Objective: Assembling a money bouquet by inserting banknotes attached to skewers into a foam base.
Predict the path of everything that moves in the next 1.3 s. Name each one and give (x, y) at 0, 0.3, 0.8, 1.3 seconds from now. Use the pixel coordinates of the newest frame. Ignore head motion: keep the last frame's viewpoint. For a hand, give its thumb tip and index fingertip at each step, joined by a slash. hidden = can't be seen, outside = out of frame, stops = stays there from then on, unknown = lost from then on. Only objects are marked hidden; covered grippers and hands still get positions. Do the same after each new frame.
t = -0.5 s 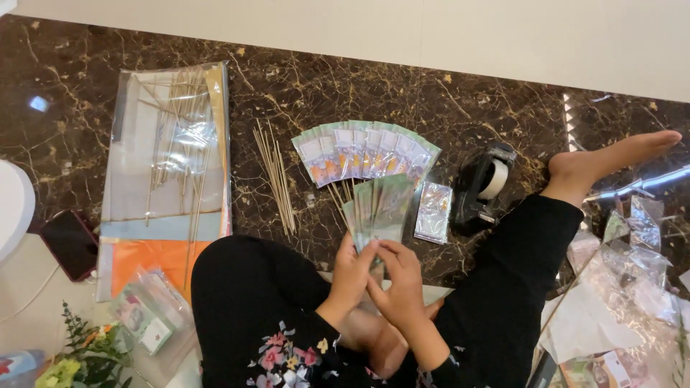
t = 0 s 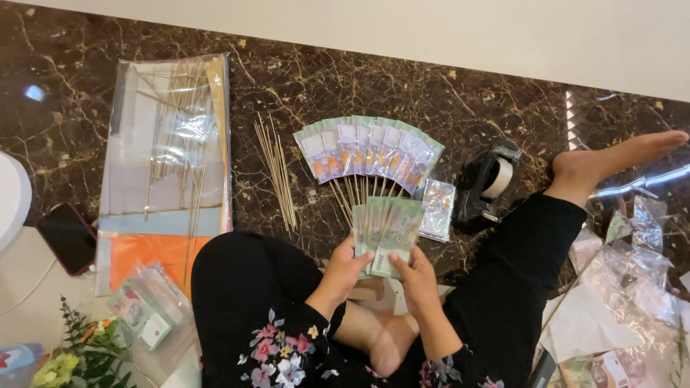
stack of green banknotes in plastic sleeves: (386, 234) (392, 226) (434, 211) (429, 217)
left hand: (374, 253)/(374, 238) (373, 250)/(372, 234) (365, 251)/(343, 230) (371, 245)/(347, 225)
right hand: (391, 254)/(398, 239) (395, 243)/(399, 235) (436, 230)/(448, 229) (430, 234)/(446, 234)

